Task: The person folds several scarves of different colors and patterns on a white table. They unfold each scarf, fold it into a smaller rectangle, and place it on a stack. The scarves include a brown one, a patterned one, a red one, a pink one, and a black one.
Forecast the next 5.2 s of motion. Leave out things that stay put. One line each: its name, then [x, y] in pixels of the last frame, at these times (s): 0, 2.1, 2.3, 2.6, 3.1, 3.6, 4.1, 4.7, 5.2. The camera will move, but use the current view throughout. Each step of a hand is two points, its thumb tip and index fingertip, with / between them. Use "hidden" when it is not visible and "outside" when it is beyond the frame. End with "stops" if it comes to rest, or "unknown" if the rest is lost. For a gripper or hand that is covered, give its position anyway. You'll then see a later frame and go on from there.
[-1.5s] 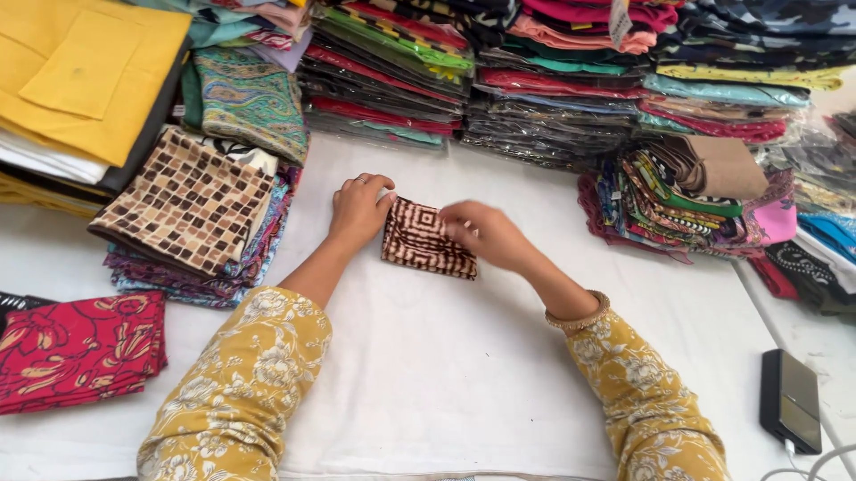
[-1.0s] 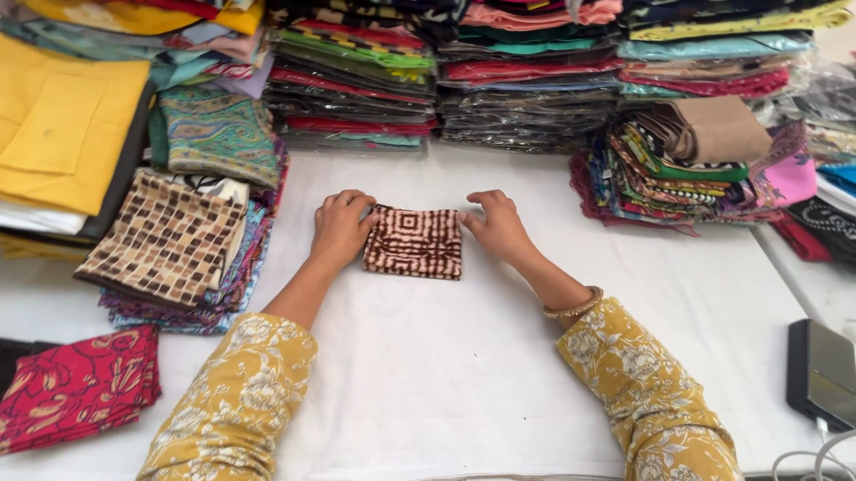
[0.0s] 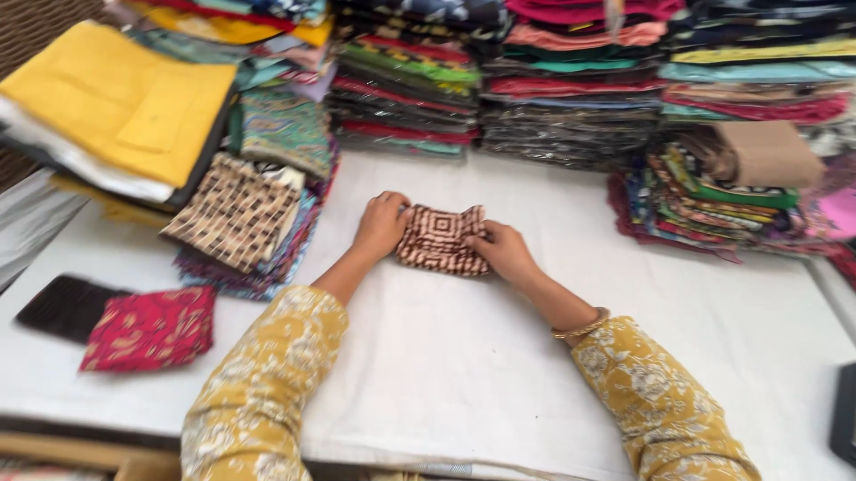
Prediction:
brown and cream patterned scarf: [443, 242] [723, 170] [730, 167] [763, 173] stops
red floral scarf: [150, 329] hidden [262, 345] [456, 290] [526, 329] [512, 271] [519, 337] [492, 238] [480, 217]
right hand: [466, 242]/[469, 239] [727, 185]/[723, 170] [739, 158]/[736, 148] [716, 432]/[649, 388] outside/[744, 455] [604, 228]/[602, 210] [548, 284]/[544, 270] [658, 229]/[652, 204] [719, 235]/[722, 218]

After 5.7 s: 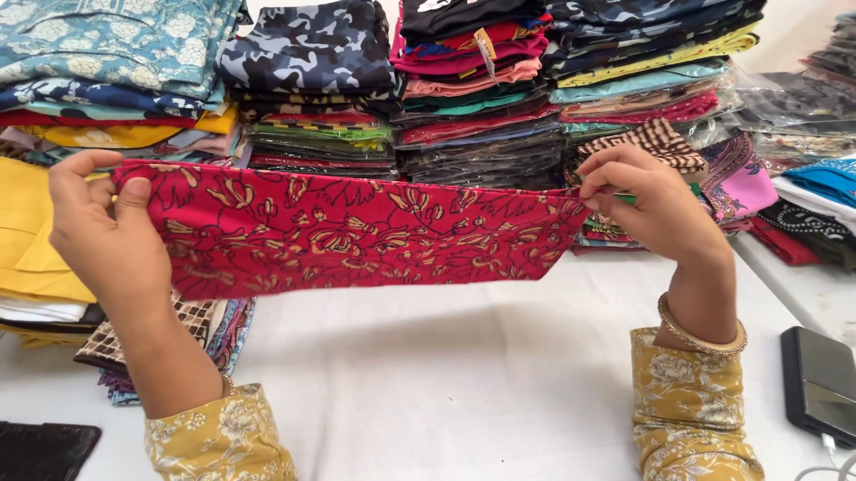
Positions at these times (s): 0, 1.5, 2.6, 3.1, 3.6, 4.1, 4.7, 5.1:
red floral scarf: [354, 234] [408, 204] [437, 357] [424, 355] [430, 341] [430, 338] [442, 282] [448, 288]
left hand: [144, 179]/[112, 163] [269, 173]/[256, 171] [240, 377]/[258, 372] [294, 359]/[297, 361] [297, 370]/[296, 373] [267, 355]/[273, 355] [327, 254]/[322, 246] [330, 264]/[325, 256]
right hand: [591, 204]/[588, 195] [578, 144]/[586, 137] [694, 406]/[674, 404] outside [495, 429]/[437, 405] [571, 431]/[547, 413] [549, 237]/[548, 226] [555, 238]/[557, 229]

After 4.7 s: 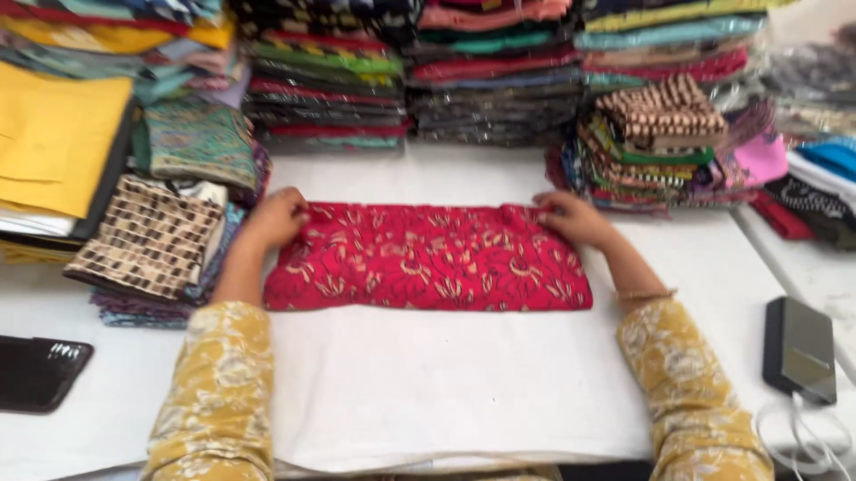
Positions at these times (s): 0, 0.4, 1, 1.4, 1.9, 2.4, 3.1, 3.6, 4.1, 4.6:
red floral scarf: [428, 257] [435, 263] [432, 212] [459, 203] [438, 258] [426, 263] [422, 255] [379, 251] [381, 258] [372, 256]
left hand: [308, 216]/[303, 208] [311, 228]/[306, 219] [256, 185]/[252, 177] [216, 154]/[192, 140] [313, 199]/[303, 182] [391, 250]/[386, 220] [324, 231]/[316, 211] [303, 215]/[306, 203] [314, 213]/[315, 209] [318, 234]/[317, 217]
right hand: [542, 220]/[541, 208] [549, 222]/[552, 212] [621, 176]/[616, 166] [708, 154]/[713, 147] [550, 209]/[551, 187] [478, 243]/[482, 213] [553, 252]/[561, 253] [342, 248]/[347, 238] [322, 245]/[330, 256] [395, 233]/[391, 210]

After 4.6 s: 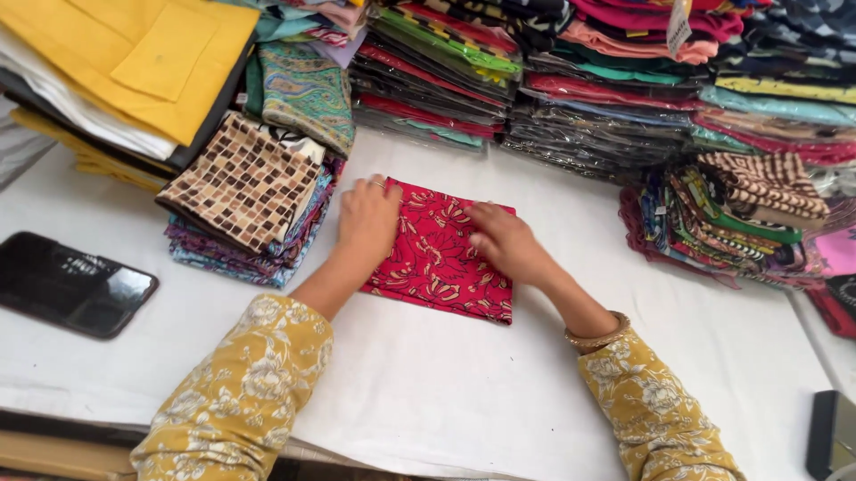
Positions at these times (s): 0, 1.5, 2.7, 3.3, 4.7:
red floral scarf: [439, 251] [496, 274] [523, 277] [517, 280] [554, 280]
left hand: [387, 213]/[390, 194] [451, 325]/[496, 296] [463, 261]/[464, 206] [446, 275]/[453, 251] [490, 295]/[495, 291]
right hand: [472, 235]/[471, 209] [563, 321]/[552, 310] [579, 304]/[588, 272] [572, 315]/[564, 306] [604, 301]/[608, 294]

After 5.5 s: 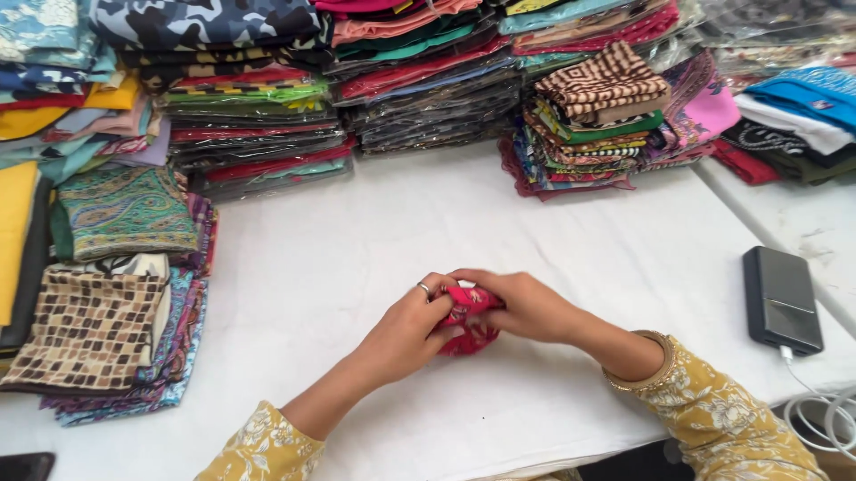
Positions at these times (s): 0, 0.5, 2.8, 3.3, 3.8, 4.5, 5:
red floral scarf: [468, 318] [622, 48] [599, 84] stops
pink patterned scarf: hidden hidden hidden outside outside [387, 257] [367, 261]
black embroidered scarf: hidden hidden hidden outside [5, 480] stops
left hand: [457, 333]/[459, 309] [470, 357]/[475, 312] unknown
right hand: [485, 321]/[453, 277] [652, 86]/[624, 53] [414, 335]/[390, 310] [410, 332]/[387, 309] [414, 334]/[391, 310] [438, 262]/[439, 259] [426, 263]/[423, 245]

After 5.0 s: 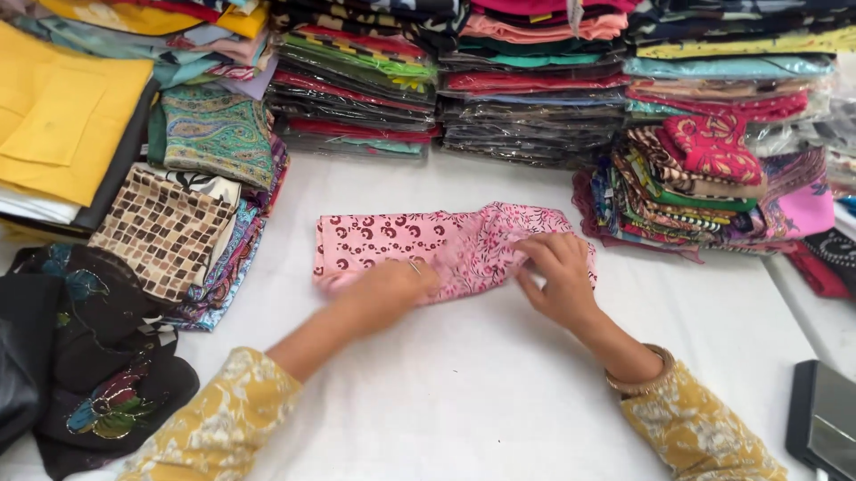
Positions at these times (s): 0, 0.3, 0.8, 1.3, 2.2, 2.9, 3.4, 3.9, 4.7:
pink patterned scarf: [455, 251] [439, 260] [481, 282] [473, 313] [469, 306] [465, 305] [460, 292] [468, 276] [458, 278]
left hand: [421, 297]/[437, 283] [445, 343]/[453, 338] [380, 296]/[405, 281] [359, 257]/[355, 230] [343, 242]/[339, 227] [343, 244]/[337, 223] [327, 213]/[329, 195] [315, 245]/[333, 242] [376, 289]/[377, 244]
right hand: [511, 269]/[513, 251] [490, 322]/[467, 290] [570, 322]/[571, 304] [588, 259]/[589, 236] [587, 268]/[587, 245] [593, 253]/[597, 225] [601, 234]/[604, 222] [619, 305]/[609, 291] [585, 290]/[603, 266]

